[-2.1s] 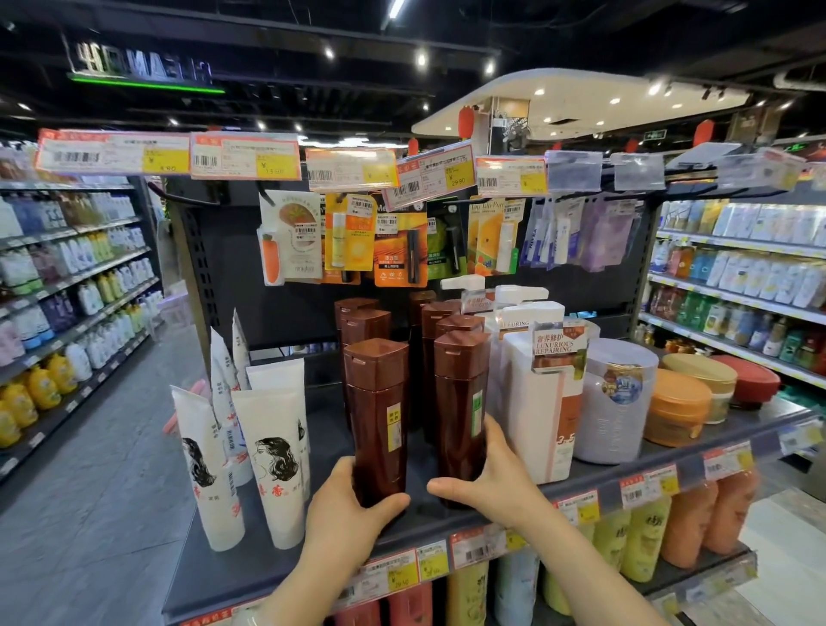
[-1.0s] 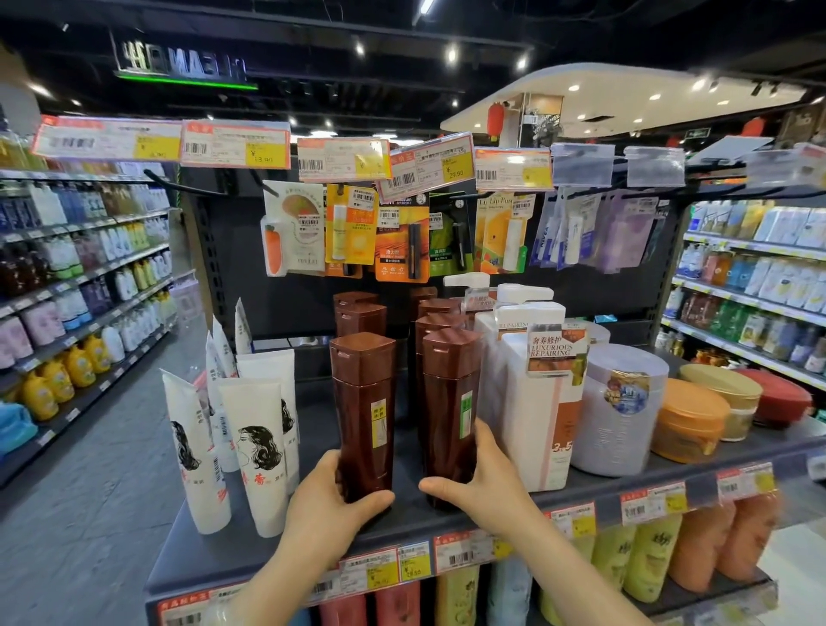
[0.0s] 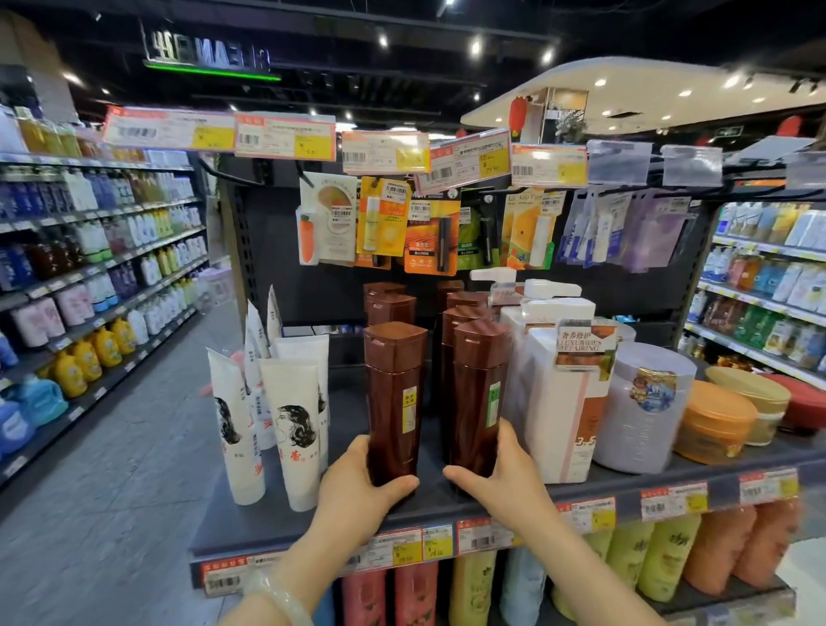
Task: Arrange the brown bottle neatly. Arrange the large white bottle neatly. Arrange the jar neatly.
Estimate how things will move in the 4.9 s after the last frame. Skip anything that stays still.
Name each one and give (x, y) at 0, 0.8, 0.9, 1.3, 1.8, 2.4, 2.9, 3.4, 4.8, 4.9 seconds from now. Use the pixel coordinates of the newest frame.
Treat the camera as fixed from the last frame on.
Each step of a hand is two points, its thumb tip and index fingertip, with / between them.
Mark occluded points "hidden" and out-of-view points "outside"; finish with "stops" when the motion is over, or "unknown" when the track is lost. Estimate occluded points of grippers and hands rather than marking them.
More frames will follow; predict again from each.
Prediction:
brown bottle with green sticker: (478, 399) (467, 415) stops
large white pump bottle with tag: (565, 396) (565, 396) (565, 396) (561, 395) (550, 395) (554, 394) (559, 392) (553, 394) (541, 402) (541, 402)
left hand: (418, 481)/(393, 438) (512, 505)/(479, 434) (533, 507)/(504, 434) (557, 466)/(515, 417) (555, 462)/(530, 422) (604, 439)/(522, 385) (611, 431)/(512, 369) (602, 430)/(514, 366) (763, 488)/(749, 396) (780, 472)/(746, 394)
right hand: (442, 463)/(473, 411) (539, 465)/(567, 432) (554, 458)/(593, 424) (548, 453)/(568, 408) (550, 454)/(560, 396) (604, 335)/(593, 315) (563, 344)/(531, 307) (560, 344)/(528, 310) (751, 363)/(740, 340) (779, 385)/(769, 354)

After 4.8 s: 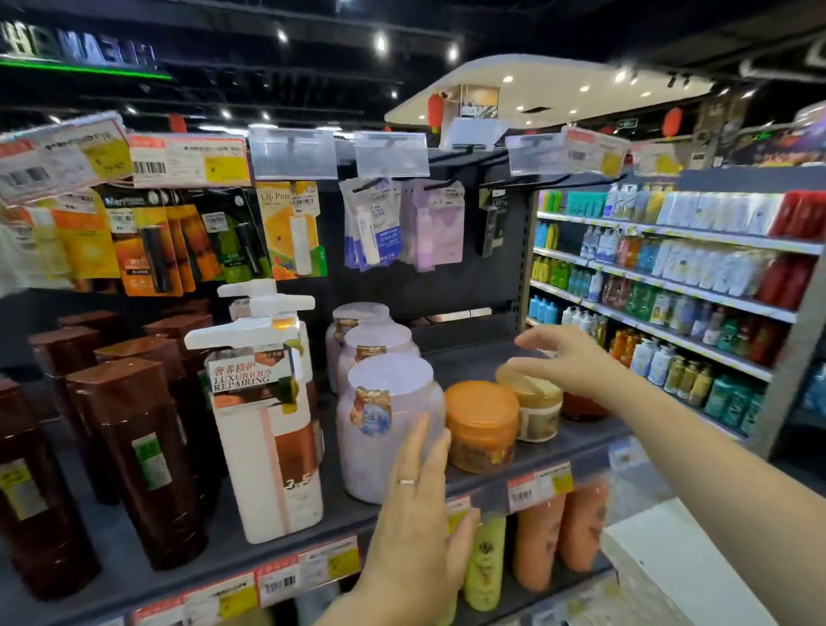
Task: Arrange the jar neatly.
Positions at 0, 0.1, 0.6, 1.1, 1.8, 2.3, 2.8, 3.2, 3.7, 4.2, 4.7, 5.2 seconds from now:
orange jar: (480, 425) (480, 425) (480, 425) (480, 425) (499, 428) (504, 426) (509, 424) (512, 424) (522, 424) stops
gold Pantene jar: (530, 403) (530, 403) (530, 403) (576, 400) (568, 407) (565, 403) (578, 406) (577, 407) (580, 405) (573, 406) (568, 408) (562, 408)
red VS jar: (583, 403) (583, 403) (591, 389) (639, 384) (663, 387) stops
left hand: (485, 508)/(458, 410) (504, 487)/(472, 404) (579, 392)/(510, 332) (605, 403)/(526, 351) (540, 430)/(484, 368) (534, 430)/(488, 366) (527, 423)/(487, 370) (532, 418)/(490, 370) (602, 405)/(540, 335) (607, 409)/(544, 361) (603, 412)/(545, 362) (596, 409)/(546, 364)
right hand: (505, 363)/(508, 337) (542, 381)/(545, 347) (584, 407)/(560, 354) (610, 404)/(577, 343) (563, 414)/(519, 357) (546, 403)/(534, 369) (560, 410)/(525, 367) (557, 409)/(524, 366) (613, 386)/(573, 336) (607, 389)/(590, 356) (611, 400)/(581, 365) (611, 403)/(569, 367)

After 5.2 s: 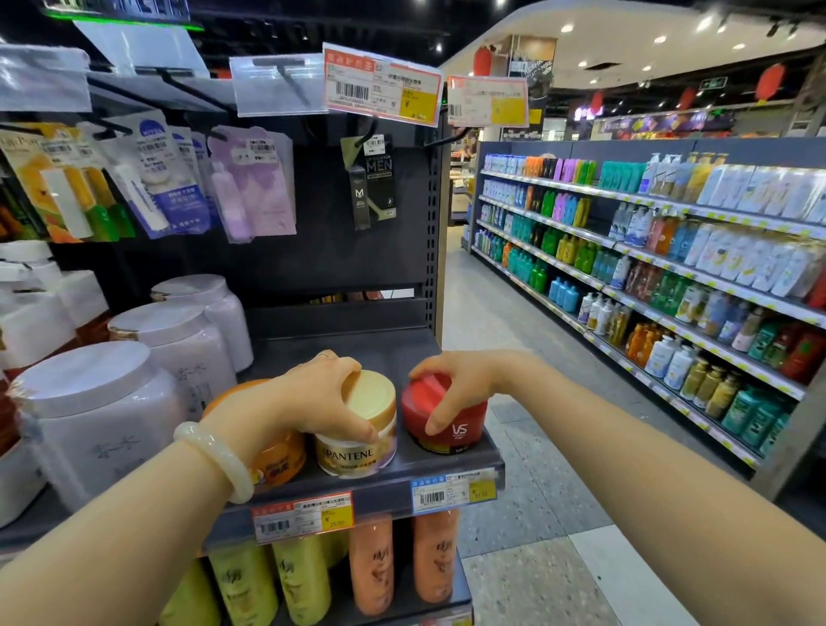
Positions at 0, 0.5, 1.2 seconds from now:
left hand: (384, 433)/(367, 366) (385, 432)/(365, 364) (335, 455)/(300, 392)
right hand: (425, 425)/(409, 372) (427, 428)/(410, 373) (422, 432)/(431, 376)

